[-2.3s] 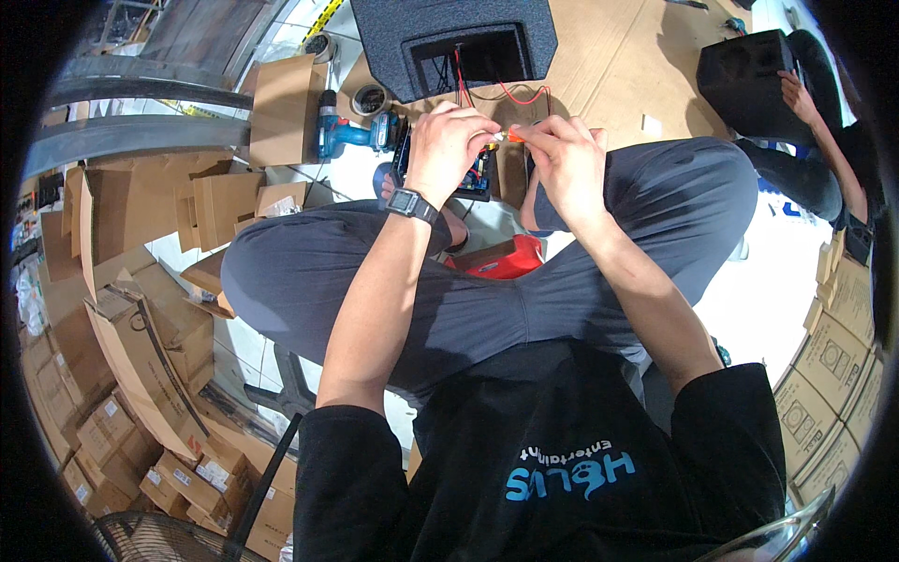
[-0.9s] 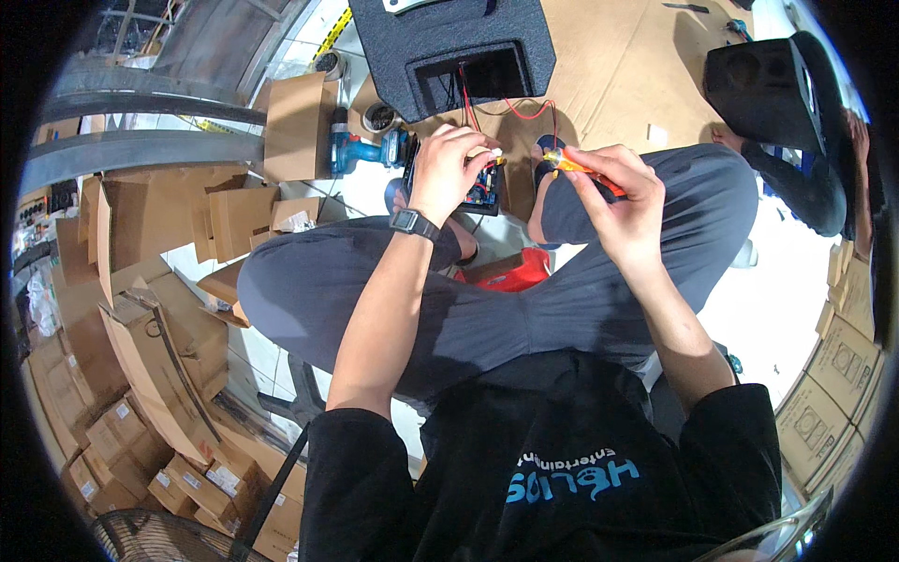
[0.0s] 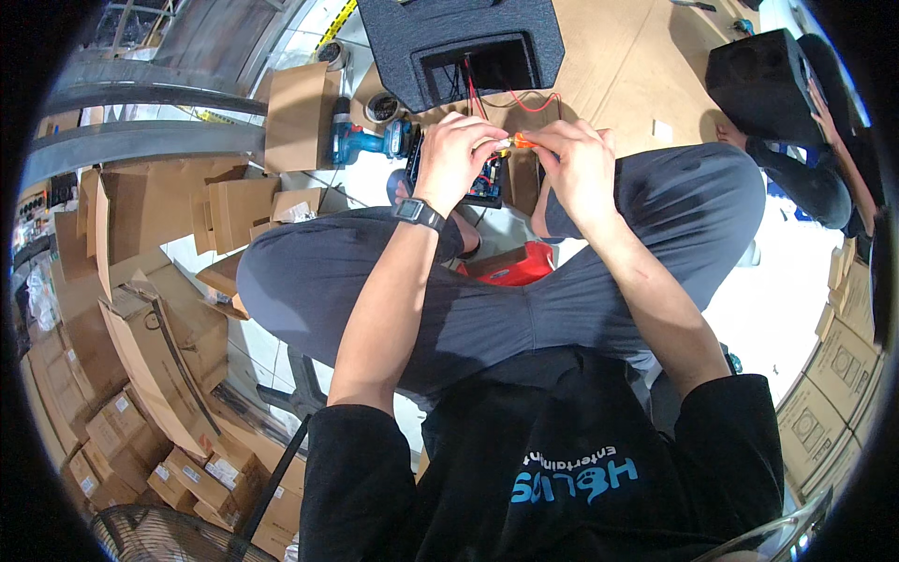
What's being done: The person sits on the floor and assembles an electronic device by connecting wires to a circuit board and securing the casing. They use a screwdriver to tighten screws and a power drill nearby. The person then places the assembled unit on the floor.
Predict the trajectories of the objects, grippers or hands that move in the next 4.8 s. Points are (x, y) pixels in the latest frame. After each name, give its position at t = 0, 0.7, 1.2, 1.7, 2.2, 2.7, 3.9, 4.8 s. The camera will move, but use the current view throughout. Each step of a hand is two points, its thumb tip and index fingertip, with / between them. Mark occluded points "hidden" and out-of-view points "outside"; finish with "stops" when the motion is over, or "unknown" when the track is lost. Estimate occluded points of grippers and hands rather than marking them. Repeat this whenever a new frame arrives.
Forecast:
orange utility knife: (527, 140) (524, 139) (567, 138) (800, 243) (606, 186) (580, 206) hidden hidden
black amplifier circuit board module: (478, 180) (478, 180) (478, 180) (478, 180) (478, 180) (478, 180) (478, 180) (459, 178)
left hand: (498, 145)/(497, 136) (497, 145)/(497, 137) (497, 147)/(496, 138) (479, 167)/(476, 153) (420, 135)/(412, 123) (415, 122)/(404, 121) (484, 172)/(478, 163) (423, 153)/(425, 172)
right hand: (539, 152)/(529, 136) (540, 150)/(529, 136) (565, 147)/(563, 125) (811, 245)/(804, 210) (606, 190)/(608, 182) (573, 216)/(578, 209) (482, 157)/(484, 163) (462, 175)/(464, 171)

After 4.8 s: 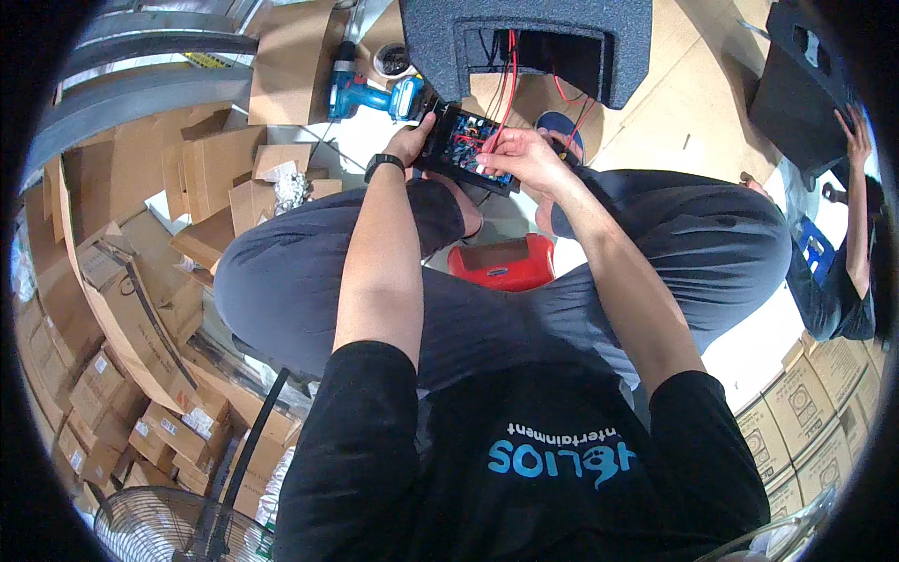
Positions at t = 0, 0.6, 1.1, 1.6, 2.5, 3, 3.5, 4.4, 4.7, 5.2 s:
black amplifier circuit board module: (468, 146) (475, 154) (472, 157) (467, 146) (494, 172) (500, 171) stops
red and black wire with white connector: (511, 90) (510, 89) (508, 82) (508, 87) (498, 97) (492, 121) (494, 123) (501, 136) stops
left hand: (432, 115)/(431, 133) (435, 125)/(441, 143) (416, 126)/(446, 144) (431, 159)/(417, 164) (448, 144)/(471, 157) (442, 142)/(479, 160) (448, 141)/(482, 161) (450, 140)/(480, 157) (448, 140)/(477, 157) (456, 140)/(476, 157)
right hand: (478, 160)/(480, 154) (486, 156)/(489, 153) (490, 144)/(490, 136) (496, 138)/(489, 128) (512, 170)/(501, 160) (507, 166)/(501, 160) (508, 167)/(504, 157) (506, 161)/(502, 150) stops

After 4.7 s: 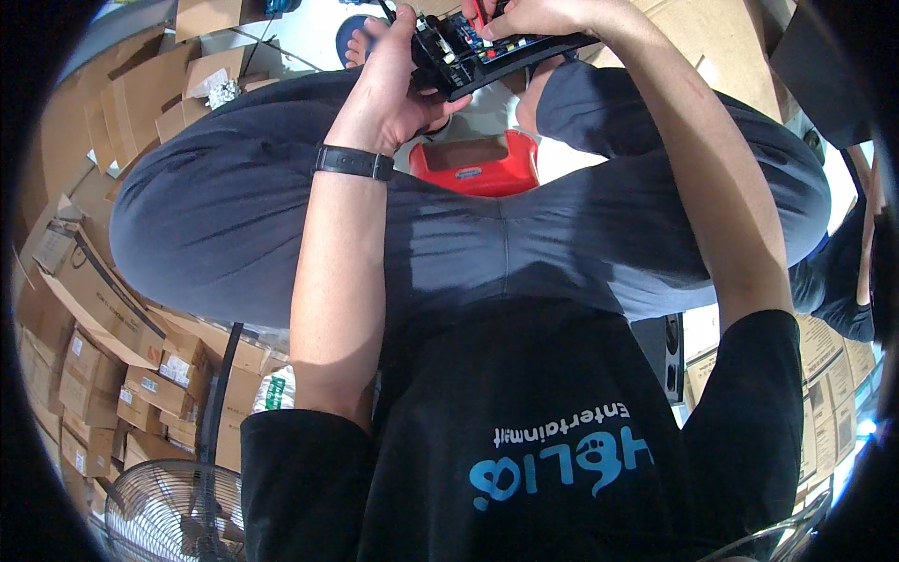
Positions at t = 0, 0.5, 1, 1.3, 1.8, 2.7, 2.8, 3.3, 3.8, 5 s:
black amplifier circuit board module: (480, 52) (484, 52) (469, 37) (462, 29) (459, 35) (458, 39) (458, 39) (466, 48) (508, 61) (496, 57)
red and black wire with white connector: (480, 10) (481, 4) outside outside outside outside outside outside outside outside
left hand: (404, 11)/(445, 34) (414, 9)/(443, 32) (412, 12)/(442, 33) (412, 23)/(427, 38) (417, 19)/(414, 42) (415, 24)/(409, 49) (413, 24)/(416, 47) (412, 19)/(454, 40) (422, 27)/(483, 61) (427, 20)/(483, 51)
right hand: (482, 35)/(478, 22) (486, 37)/(478, 22) (484, 29)/(480, 15) (490, 33)/(494, 25) (492, 38)/(490, 30) (480, 32)/(479, 27) (480, 34)/(480, 27) (480, 23)/(481, 15) (462, 3)/outside (513, 37)/(517, 36)

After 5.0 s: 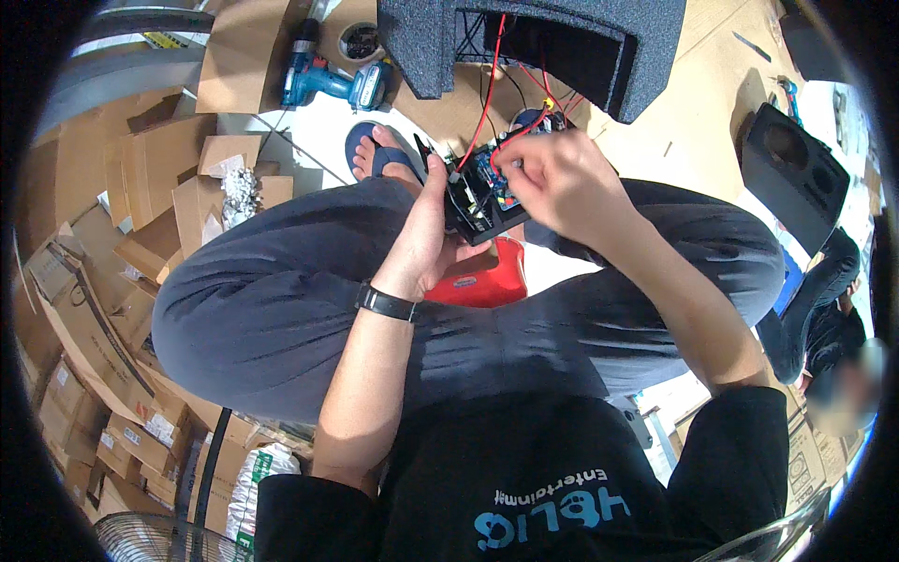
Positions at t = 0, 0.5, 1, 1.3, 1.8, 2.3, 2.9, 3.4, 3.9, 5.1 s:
black amplifier circuit board module: (492, 187) (503, 189) (509, 181) (497, 180) (495, 194) (508, 197) (530, 193) (505, 196) (430, 182) (433, 172)
left hand: (436, 153)/(480, 177) (439, 158)/(479, 183) (431, 154)/(465, 172) (423, 155)/(458, 169) (431, 159)/(468, 180) (440, 155)/(474, 181) (462, 152)/(490, 180) (442, 158)/(468, 180) (374, 159)/(403, 180) (373, 131)/(390, 153)
right hand: (508, 174)/(511, 170) (456, 129)/(470, 140) (483, 145)/(484, 139) (479, 157)/(480, 140) (494, 185)/(488, 175) (504, 191)/(495, 184) (472, 147)/(463, 142) (512, 161)/(526, 173) (723, 220)/(716, 213) (681, 160)/(685, 161)

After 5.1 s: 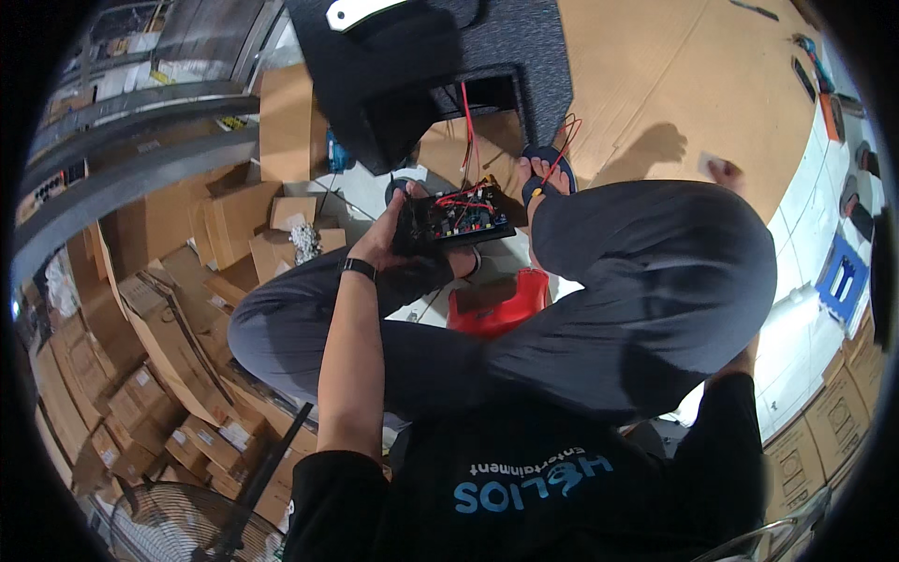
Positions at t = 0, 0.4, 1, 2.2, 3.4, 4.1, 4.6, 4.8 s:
black amplifier circuit board module: (457, 216) (458, 209) (461, 214) (459, 209) (475, 197) stops
small white foam piece: (711, 164) (610, 169) (432, 216) (424, 215) (435, 220) (409, 282) (439, 207) (441, 203)
left hand: (397, 189)/(420, 204) (406, 183)/(425, 198) (404, 175)/(421, 198) (409, 166)/(422, 186) (414, 161)/(424, 181) (412, 164)/(419, 186) stops
right hand: (712, 161)/(718, 162) (663, 168)/(654, 118) (443, 214)/(436, 203) (438, 205)/(440, 198) (444, 212)/(454, 194) (437, 251)/(425, 243) (441, 201)/(453, 179) (444, 196)/(455, 176)

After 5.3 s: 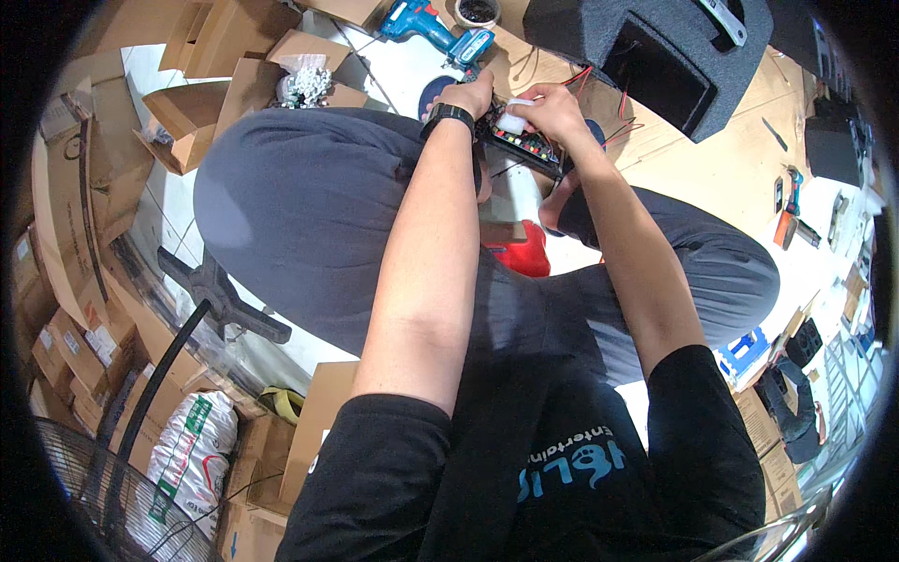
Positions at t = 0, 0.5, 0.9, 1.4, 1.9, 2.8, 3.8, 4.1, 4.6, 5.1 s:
small white foam piece: (514, 117) (515, 118) (514, 117) (513, 118) (513, 122) (761, 252) hidden hidden hidden hidden
left hand: (478, 73)/(456, 93) (483, 73)/(456, 93) (486, 72)/(454, 91) (483, 73)/(457, 95) (482, 72)/(457, 93) (478, 73)/(458, 103) (492, 77)/(458, 93) (494, 81)/(450, 96) (489, 88)/(443, 99) (485, 85)/(445, 98)
right hand: (508, 111)/(519, 106) (509, 111)/(522, 104) (508, 112)/(518, 100) (507, 114)/(511, 100) (512, 123)/(518, 107) (771, 260)/(783, 238) (720, 214)/(713, 204) (564, 119)/(560, 111) (535, 101)/(536, 100) (549, 96)/(552, 92)

